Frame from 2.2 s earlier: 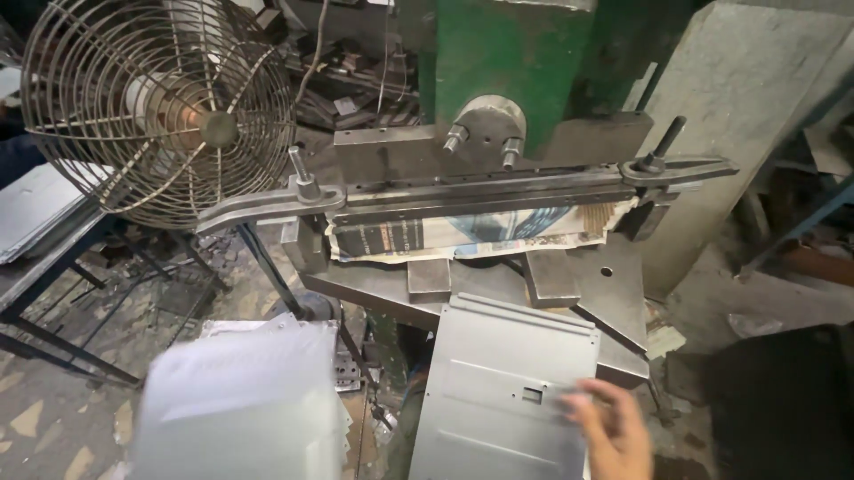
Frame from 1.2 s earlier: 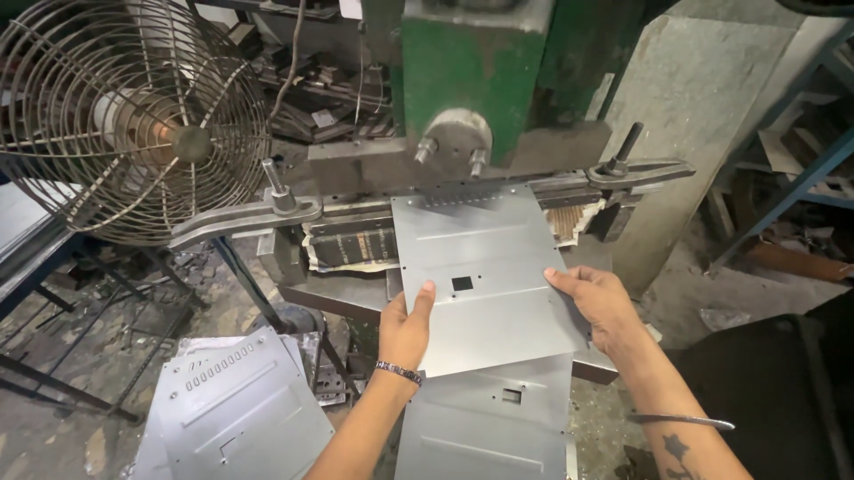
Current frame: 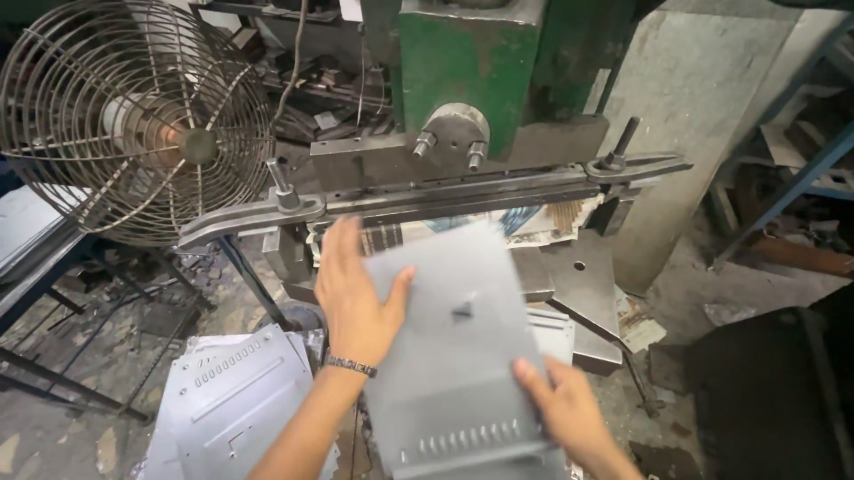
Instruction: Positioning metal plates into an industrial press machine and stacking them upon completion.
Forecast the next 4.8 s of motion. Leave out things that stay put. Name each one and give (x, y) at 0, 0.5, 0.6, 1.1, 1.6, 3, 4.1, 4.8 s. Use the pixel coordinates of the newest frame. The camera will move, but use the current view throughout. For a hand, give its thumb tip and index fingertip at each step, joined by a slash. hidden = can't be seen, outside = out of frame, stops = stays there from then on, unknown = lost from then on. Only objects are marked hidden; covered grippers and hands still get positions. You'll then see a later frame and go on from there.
grey louvered metal plate: (451, 353) (481, 270) (483, 270) (482, 275) (485, 351) (480, 418) stops
grey louvered metal plate: (251, 416) (251, 416) (251, 416) (251, 416) (251, 416) hidden (481, 273) (404, 360)
left hand: (413, 270)/(360, 230) (425, 273)/(425, 260) (425, 273)/(427, 261) (426, 277)/(426, 268) (440, 369)/(406, 334) unknown
right hand: (517, 369)/(507, 365) (544, 265)/(534, 283) (545, 266)/(534, 284) (544, 270)/(534, 288) (555, 377)/(584, 358) (554, 382)/(560, 361) (542, 272)/(537, 278) (508, 405)/(526, 400)

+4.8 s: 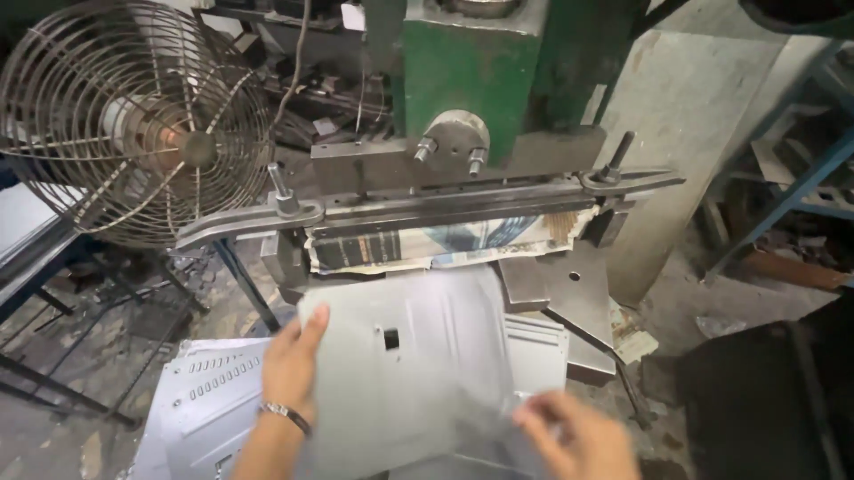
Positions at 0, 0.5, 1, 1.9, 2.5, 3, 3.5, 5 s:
grey louvered metal plate: (407, 373) (440, 351) (476, 282) (478, 291) (479, 433) stops
grey louvered metal plate: (220, 424) (220, 424) (220, 424) (220, 424) (220, 424) (220, 424) (230, 414) (479, 292)
left hand: (328, 313)/(339, 314) (396, 285)/(336, 256) (420, 289)/(422, 291) (422, 308)/(421, 300) (420, 436)/(382, 408) unknown
right hand: (509, 419)/(526, 414) (503, 360)/(493, 355) (535, 281)/(526, 294) (551, 308)/(544, 311) (526, 453)/(584, 431) (588, 427)/(629, 411) (518, 395)/(518, 378) (547, 296)/(542, 305)

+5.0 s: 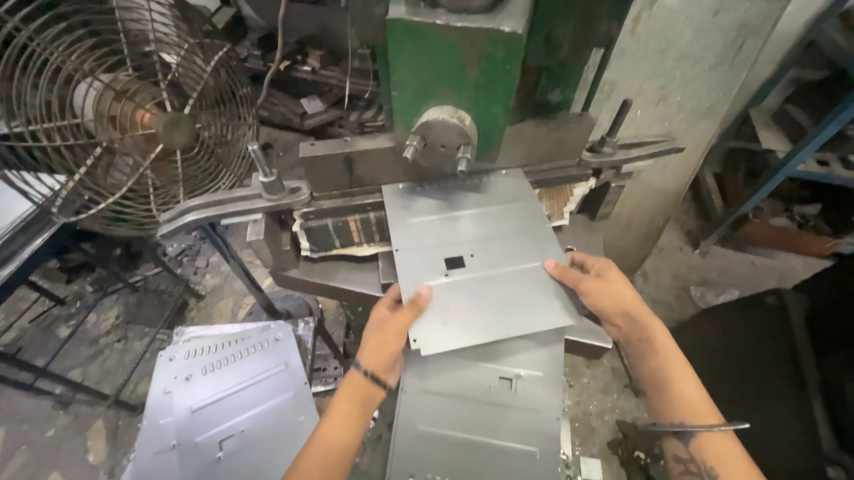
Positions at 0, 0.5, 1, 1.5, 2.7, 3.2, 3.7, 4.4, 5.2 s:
grey louvered metal plate: (478, 261) (402, 259) (447, 311) (475, 252) (462, 396) (469, 405) stops
grey louvered metal plate: (243, 416) (243, 416) (243, 416) (243, 416) (243, 416) (243, 416) (383, 322) (480, 257) (482, 261)
left hand: (418, 286)/(433, 281) (335, 226)/(340, 221) (405, 261)/(331, 227) (414, 234)/(417, 239) (424, 367)/(397, 352) (213, 445)/(189, 425) unknown
right hand: (547, 264)/(542, 274) (512, 336)/(563, 270) (516, 314)/(518, 307) (529, 227)/(531, 237) (527, 396)/(561, 379) (590, 381)/(615, 368) (515, 365)/(510, 346) (547, 250)/(554, 255) (549, 257)/(548, 260)

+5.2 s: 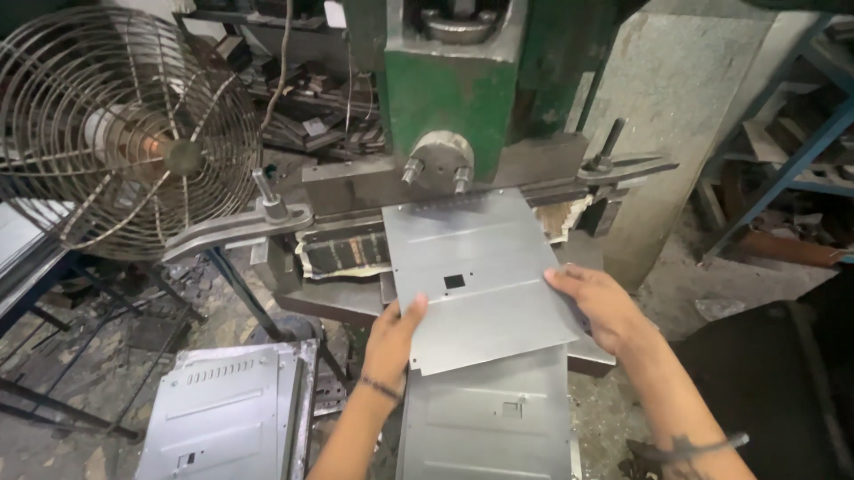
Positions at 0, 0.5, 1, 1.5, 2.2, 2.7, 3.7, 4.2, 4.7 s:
grey louvered metal plate: (478, 280) (430, 377) (442, 316) (472, 273) (477, 268) (478, 425) hidden hidden hidden
left hand: (426, 300)/(431, 294) (346, 295)/(359, 302) (388, 282)/(350, 265) (412, 283)/(420, 278) (410, 286)/(415, 276) (427, 405)/(409, 384) (429, 353)/(403, 332) (435, 346)/(415, 335) (415, 365)/(398, 344)
right hand: (544, 273)/(544, 276) (527, 396)/(572, 359) (518, 320)/(512, 325) (536, 267)/(531, 278) (547, 266)/(543, 275) (530, 421)/(553, 401) (540, 375)/(578, 358) (520, 363)/(566, 354) (524, 381)/(559, 360)

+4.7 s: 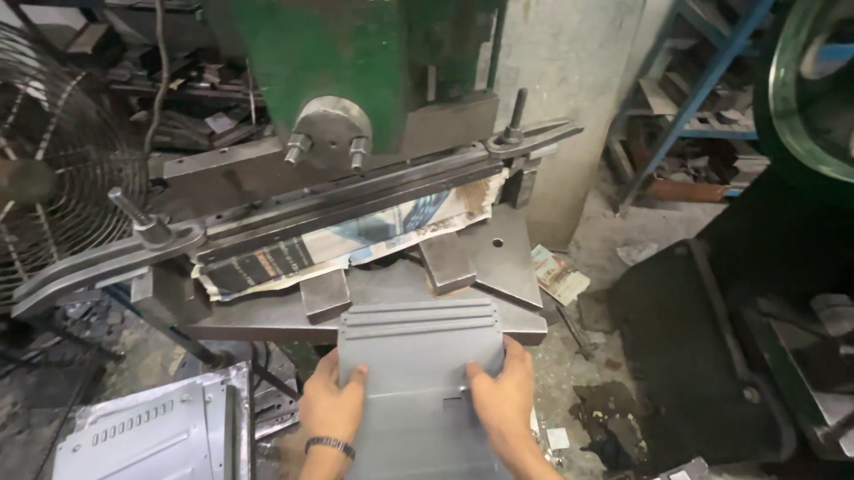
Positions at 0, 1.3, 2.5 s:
stack of grey metal plates: (420, 400) (439, 444) (426, 459)
right hand: (473, 365)/(504, 338) (505, 452)/(554, 416) (507, 457)/(508, 422)

